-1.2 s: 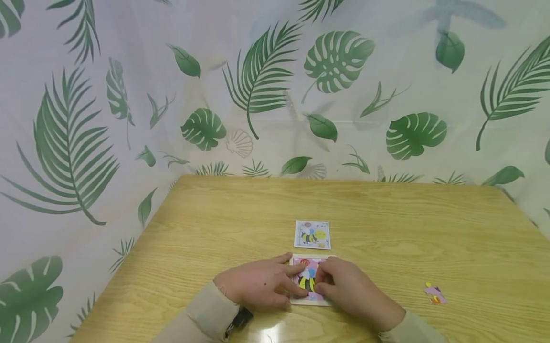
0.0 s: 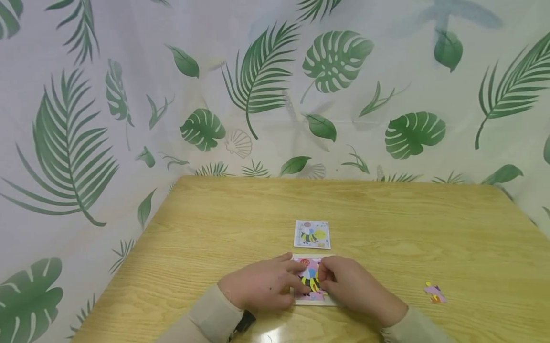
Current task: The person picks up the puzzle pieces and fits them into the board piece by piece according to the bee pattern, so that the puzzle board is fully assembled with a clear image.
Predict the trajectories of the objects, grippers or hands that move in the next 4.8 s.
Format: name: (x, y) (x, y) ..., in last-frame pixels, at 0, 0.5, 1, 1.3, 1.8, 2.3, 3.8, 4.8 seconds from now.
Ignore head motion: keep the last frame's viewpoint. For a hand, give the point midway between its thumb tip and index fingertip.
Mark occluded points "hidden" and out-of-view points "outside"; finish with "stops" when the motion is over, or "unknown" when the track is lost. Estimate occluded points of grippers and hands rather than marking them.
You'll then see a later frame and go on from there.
pink and yellow puzzle piece: (436, 293) (436, 293) (436, 293) (436, 293) (436, 293) (432, 292) (358, 284) (328, 293)
right hand: (326, 273) (325, 276) (328, 276) (328, 275) (336, 274) (421, 273) (361, 268) (331, 273)

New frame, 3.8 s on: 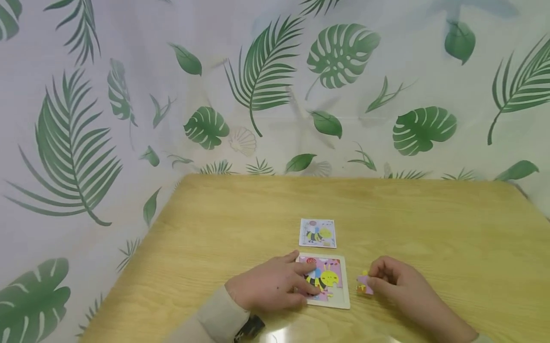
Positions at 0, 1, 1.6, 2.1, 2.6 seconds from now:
pink and yellow puzzle piece: (364, 285) (334, 294) stops
left hand: (319, 286) (318, 285) (325, 290) (329, 297) (326, 297)
right hand: (368, 269) (336, 273) (338, 273) (336, 270) (343, 274)

